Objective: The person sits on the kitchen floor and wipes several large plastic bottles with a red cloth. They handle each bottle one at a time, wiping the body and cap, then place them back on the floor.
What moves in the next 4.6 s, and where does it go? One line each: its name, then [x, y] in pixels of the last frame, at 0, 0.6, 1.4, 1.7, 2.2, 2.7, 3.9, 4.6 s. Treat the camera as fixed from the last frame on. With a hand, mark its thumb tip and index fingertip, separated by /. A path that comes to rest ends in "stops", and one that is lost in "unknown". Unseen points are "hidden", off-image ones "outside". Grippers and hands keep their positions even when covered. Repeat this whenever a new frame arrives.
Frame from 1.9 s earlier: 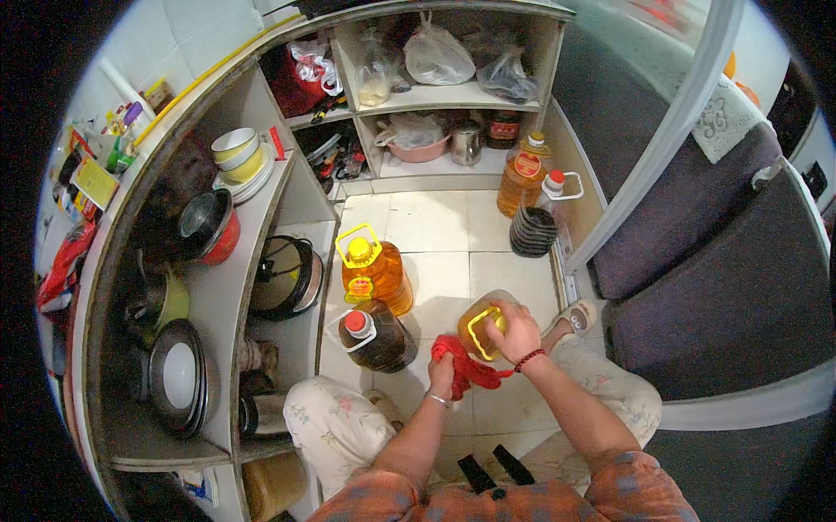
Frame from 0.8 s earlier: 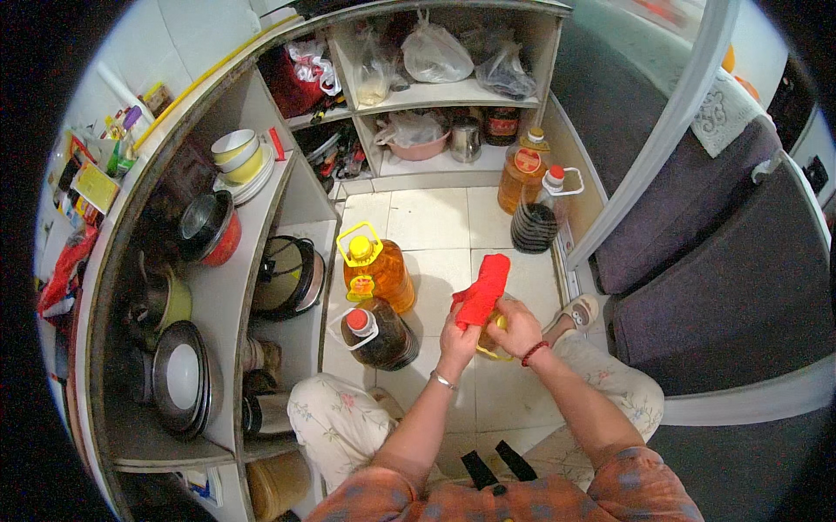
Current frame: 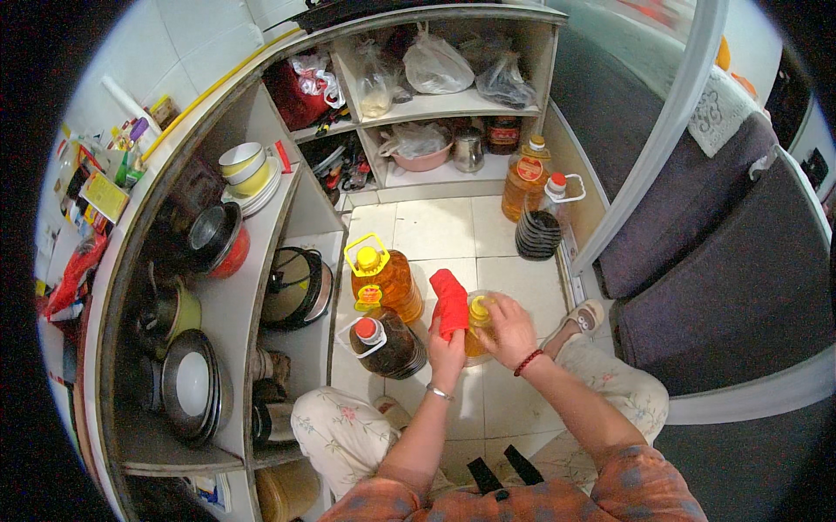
red cloth: [449, 303] [412, 293] [464, 297] [472, 317] [498, 304] [509, 285] [480, 300] [488, 290]
partly filled clear oil bottle with yellow cap: [479, 328] [468, 338] [464, 343] [460, 340] [476, 335] [477, 329] [466, 342] [480, 341]
left hand: [458, 326]/[450, 317] [418, 307]/[412, 294] [456, 331]/[445, 312] [463, 334]/[449, 324] [485, 335]/[470, 302] [478, 321]/[464, 301] [467, 314]/[455, 301] [496, 338]/[476, 313]
right hand: [481, 330]/[486, 297] [474, 334]/[477, 304] [458, 317]/[454, 286] [462, 316]/[466, 290] [491, 281]/[501, 273] [506, 265]/[511, 256] [465, 280]/[472, 270] [485, 286]/[478, 280]

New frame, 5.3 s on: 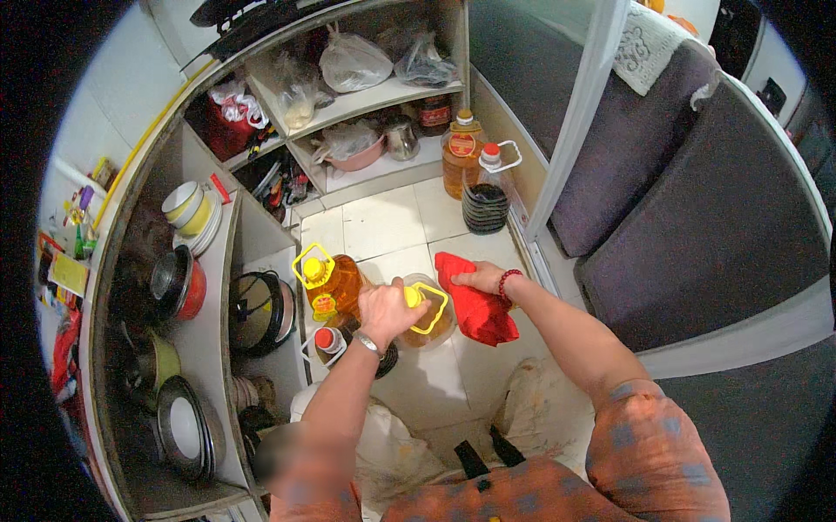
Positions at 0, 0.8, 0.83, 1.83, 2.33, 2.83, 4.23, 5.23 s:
red cloth: [475, 300] [457, 293] [473, 291] [423, 281] [446, 332] [436, 314] [423, 330] [450, 325]
partly filled clear oil bottle with yellow cap: [425, 313] [432, 316] [433, 314] [420, 314] [413, 313] [408, 317] [431, 367] [433, 352]
left hand: [430, 305]/[399, 295] [425, 311]/[408, 289] [424, 311]/[405, 287] [402, 306]/[397, 282] [401, 328]/[401, 299] [413, 334]/[409, 304] [440, 365]/[430, 346] [447, 359]/[446, 350]
right hand: [450, 280]/[460, 276] [453, 290]/[450, 266] [462, 285]/[462, 261] [420, 309]/[427, 281] [446, 317]/[448, 310] [435, 306]/[437, 293] [412, 326]/[412, 314] [438, 305]/[439, 304]

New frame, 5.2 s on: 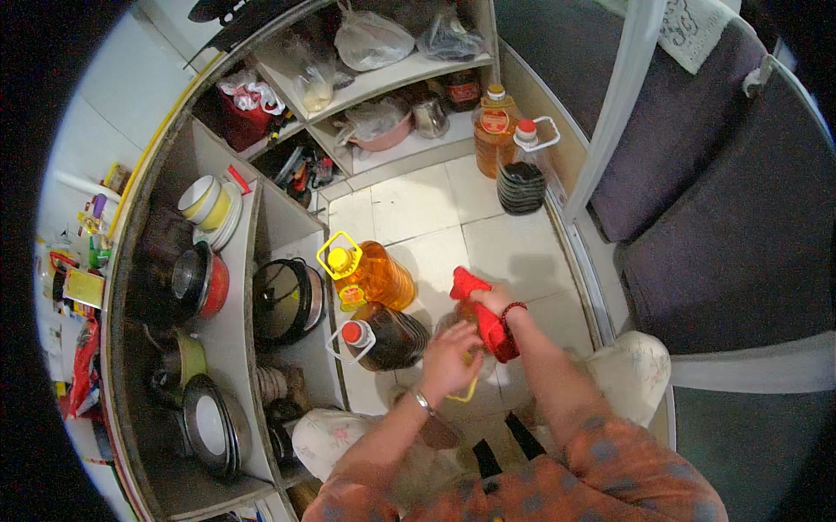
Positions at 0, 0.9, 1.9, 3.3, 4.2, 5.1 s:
red cloth: [483, 313] [462, 311] [470, 305] [467, 278] [471, 294] [468, 284]
partly filled clear oil bottle with yellow cap: [465, 346] [444, 323] [444, 303] [442, 289] [436, 304] [439, 282]
left hand: [480, 353]/[479, 343] [418, 301]/[418, 303] [432, 309]/[418, 292] [446, 300]/[419, 272] [437, 297]/[418, 276] [446, 282]/[422, 269]
right hand: [471, 293]/[472, 291] [456, 309]/[471, 289] [469, 285]/[473, 284] [467, 268]/[463, 264] [472, 275]/[466, 276] [468, 278]/[474, 269]

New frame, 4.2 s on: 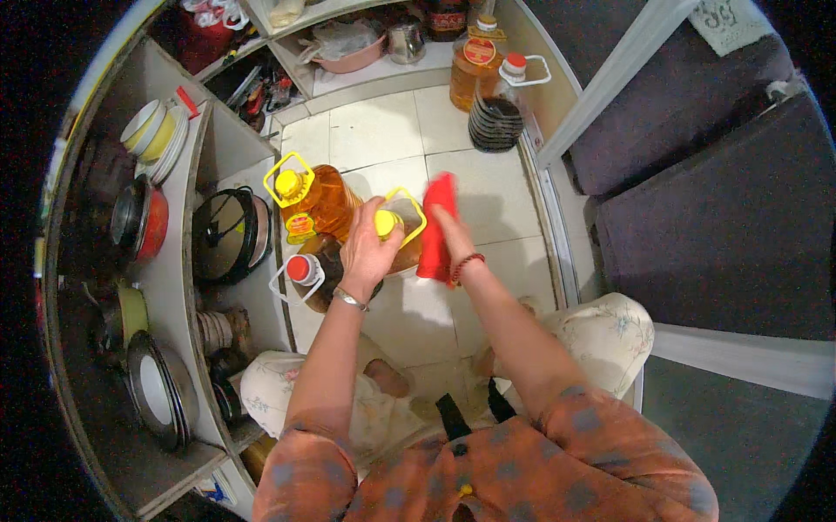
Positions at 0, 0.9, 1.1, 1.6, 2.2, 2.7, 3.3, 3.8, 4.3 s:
red cloth: [436, 227] [435, 216] [444, 283] [440, 231] [429, 287] [461, 211] [458, 206] [470, 253] [415, 228]
partly filled clear oil bottle with yellow cap: [398, 235] [405, 210] [412, 219] [409, 214] [415, 215] [425, 235] [425, 237] [434, 248] [425, 287]
left hand: [401, 226]/[381, 201] [413, 210]/[386, 193] [413, 210]/[387, 194] [416, 209]/[388, 192] [415, 206]/[389, 193] [428, 230]/[423, 206] [428, 231]/[419, 209] [430, 246]/[425, 227] [432, 291]/[415, 263]
right hand: [441, 206]/[433, 208] [437, 209]/[443, 200] [444, 261]/[460, 246] [439, 232]/[455, 214] [432, 257]/[441, 256] [456, 207]/[464, 195] [451, 218]/[469, 202] [464, 222]/[466, 226] [409, 240]/[418, 223]

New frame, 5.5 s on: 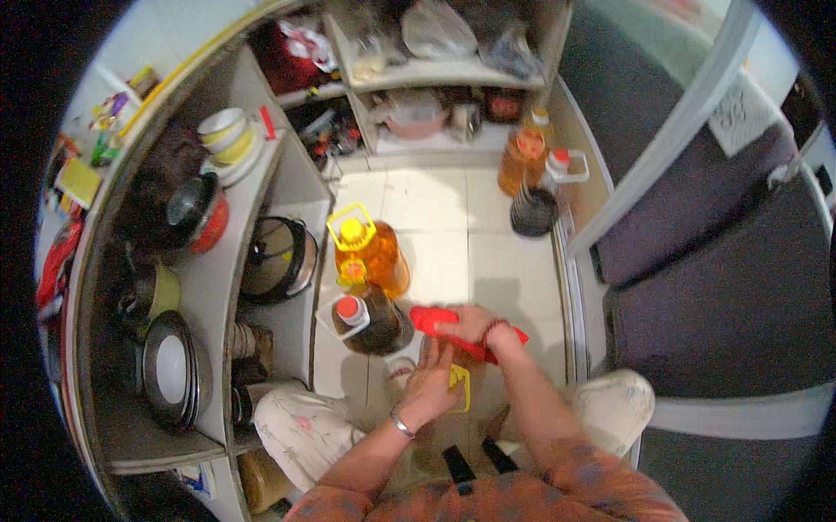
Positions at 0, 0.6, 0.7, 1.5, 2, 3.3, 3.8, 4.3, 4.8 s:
red cloth: [457, 331] [443, 346] [470, 324] [470, 338] [465, 277] [459, 272] [458, 291] [451, 277] [547, 199]
partly filled clear oil bottle with yellow cap: [452, 363] [451, 373] [452, 361] [442, 324] [438, 286] [434, 260] [451, 255] [443, 242] [436, 247]
left hand: [459, 387]/[448, 342] [451, 408]/[452, 370] [449, 403]/[447, 367] [434, 322]/[425, 296] [432, 285]/[413, 266] [437, 254]/[421, 232] [458, 252]/[462, 230] [443, 236]/[436, 211] [457, 231]/[460, 196]
right hand: [437, 327]/[441, 312] [419, 344]/[424, 331] [455, 321]/[465, 312] [475, 310]/[475, 311] [462, 278]/[476, 271] [431, 288]/[459, 266] [446, 292]/[473, 273] [446, 279]/[461, 256] [557, 182]/[557, 179]

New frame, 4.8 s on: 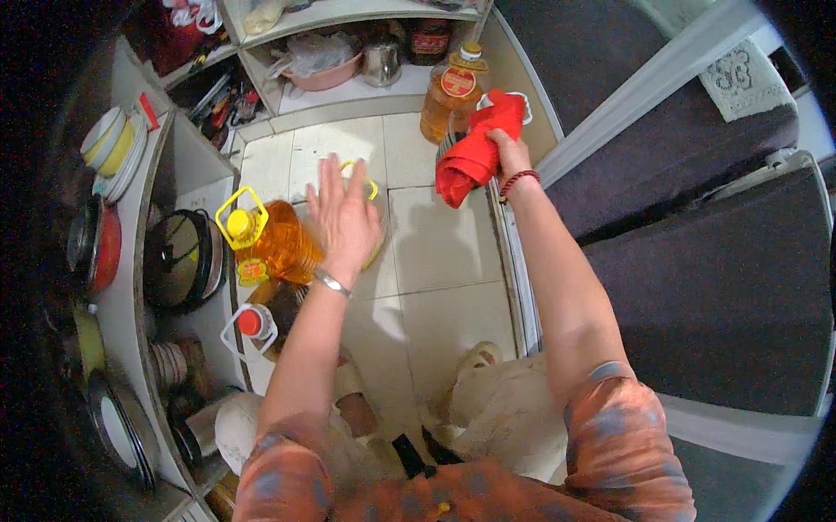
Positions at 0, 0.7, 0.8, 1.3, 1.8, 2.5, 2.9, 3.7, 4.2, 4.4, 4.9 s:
red cloth: [478, 149] [490, 138] [483, 141] [464, 190] [414, 293] [377, 336] [444, 313] [409, 260] [367, 297] [406, 265] [418, 313]
ribbed bottle of dark liquid with red cap: [465, 154] [469, 147] [473, 144] [454, 190] [423, 319] [392, 313] [374, 310] [390, 311] [386, 320] [386, 315] [388, 306]
left hand: [364, 203]/[363, 158] [455, 188]/[443, 172] [452, 190]/[440, 175] [413, 219]/[408, 204] [383, 274]/[403, 268] [350, 289]/[361, 285] [340, 279]/[340, 268] [384, 299]/[374, 265] [375, 296]/[365, 268] stops
right hand: [489, 128]/[490, 124] [513, 119]/[502, 113] [505, 118]/[494, 114] [482, 151]/[469, 152] [419, 242]/[406, 243] [372, 304]/[362, 301] [460, 295]/[448, 289] [425, 253]/[428, 237] [367, 298]/[368, 264] [409, 249]/[424, 222] [415, 286]/[426, 269]

